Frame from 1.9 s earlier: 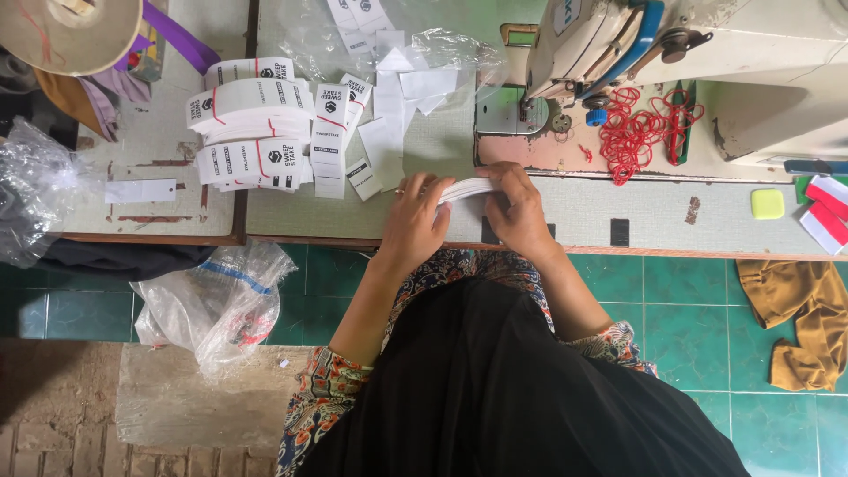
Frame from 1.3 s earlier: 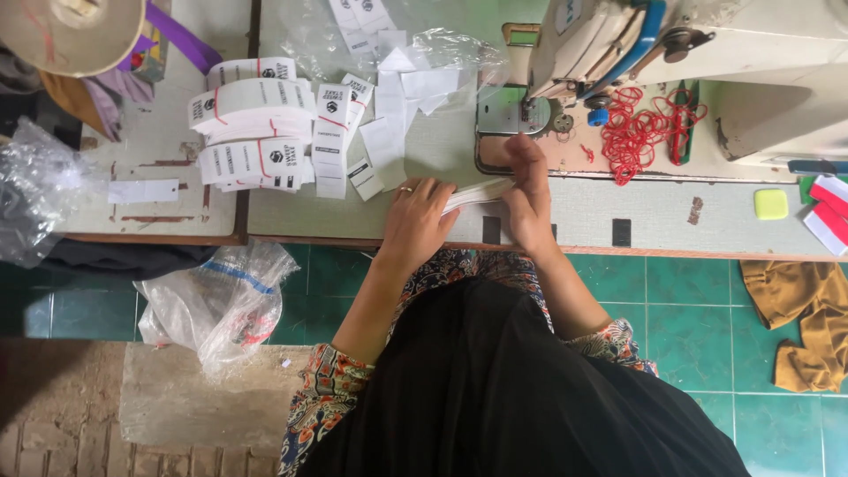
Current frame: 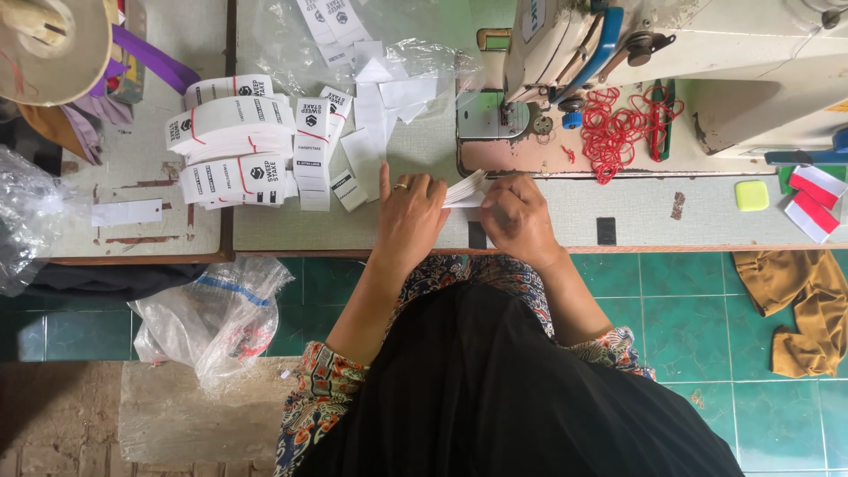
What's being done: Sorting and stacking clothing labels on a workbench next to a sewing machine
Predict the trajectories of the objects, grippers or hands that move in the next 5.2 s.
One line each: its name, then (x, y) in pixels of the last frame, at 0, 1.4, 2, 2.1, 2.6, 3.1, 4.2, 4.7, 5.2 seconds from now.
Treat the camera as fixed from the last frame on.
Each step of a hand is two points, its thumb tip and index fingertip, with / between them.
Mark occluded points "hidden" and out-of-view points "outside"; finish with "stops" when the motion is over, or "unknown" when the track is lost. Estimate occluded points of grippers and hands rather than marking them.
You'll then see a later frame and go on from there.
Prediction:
right hand: (485, 206)/(484, 206) (490, 187)/(489, 181) (494, 191)/(487, 184) (489, 193)/(483, 187) (520, 158)/(506, 134) (475, 208)/(479, 163) (482, 198)/(476, 163) (485, 193)/(468, 170) (483, 199)/(465, 168)

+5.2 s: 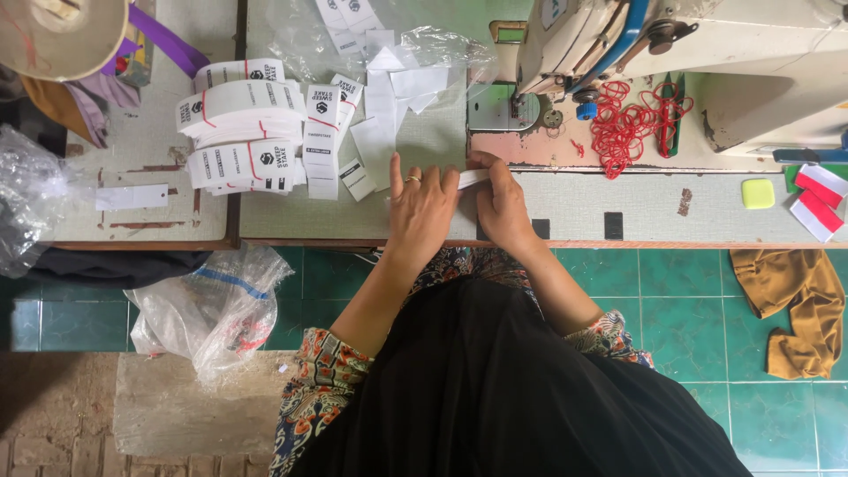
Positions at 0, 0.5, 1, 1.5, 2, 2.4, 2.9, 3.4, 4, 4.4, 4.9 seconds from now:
left hand: (454, 192)/(448, 179) (454, 195)/(449, 187) (459, 196)/(452, 188) (456, 196)/(449, 189) (456, 195)/(449, 187) (438, 202)/(428, 173) (411, 201)/(425, 176) (405, 193)/(421, 176) (457, 201)/(452, 159) (451, 190)/(453, 186) (456, 192)/(462, 182)
right hand: (490, 191)/(474, 158) (497, 199)/(502, 143) (493, 184)/(486, 173) (482, 200)/(482, 163) (486, 187)/(483, 183) (483, 189)/(477, 180) (469, 192)/(461, 176) (470, 189)/(458, 168) (469, 190)/(458, 172) (494, 187)/(499, 180) (502, 186)/(498, 174)

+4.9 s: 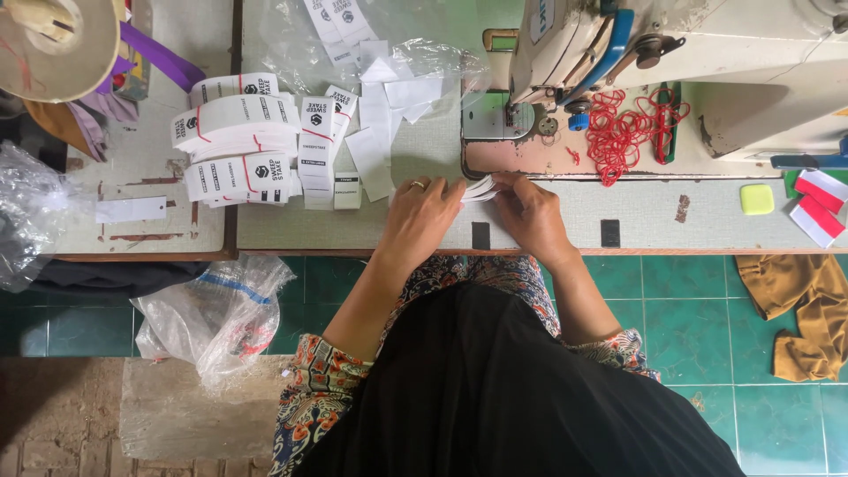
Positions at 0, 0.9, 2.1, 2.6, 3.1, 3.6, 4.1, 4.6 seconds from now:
stack of white printed clothing labels: (466, 191) (466, 192) (459, 186) (436, 183) (450, 189) (452, 211) (458, 228) (457, 241)
red rubber band: hidden hidden hidden (631, 123) (561, 144) (485, 206) (481, 187) (468, 229)
left hand: (453, 200)/(458, 191) (450, 200)/(462, 187) (450, 194)/(453, 185) (437, 171)/(440, 172) (449, 175)/(453, 172) (458, 194)/(464, 193) (461, 212)/(467, 216) (472, 230)/(475, 222)
right hand: (499, 194)/(495, 182) (496, 194)/(493, 176) (549, 164)/(561, 158) (617, 115)/(622, 113) (557, 146)/(554, 145) (513, 185)/(517, 196) (488, 181)/(483, 145) (461, 219)/(454, 210)

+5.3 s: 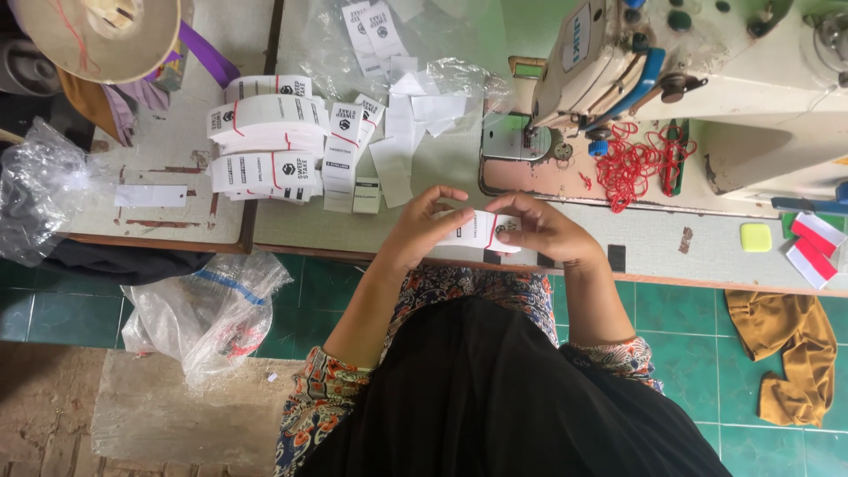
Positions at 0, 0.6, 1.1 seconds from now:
stack of white printed clothing labels: (477, 231) (406, 121) (343, 147)
red rubber band: (493, 232) (410, 130) (343, 161)
left hand: (470, 214)/(464, 199) (441, 198)/(415, 172) (451, 213)/(435, 189)
right hand: (500, 239)/(488, 212) (419, 156)/(405, 125) (378, 165)/(367, 133)

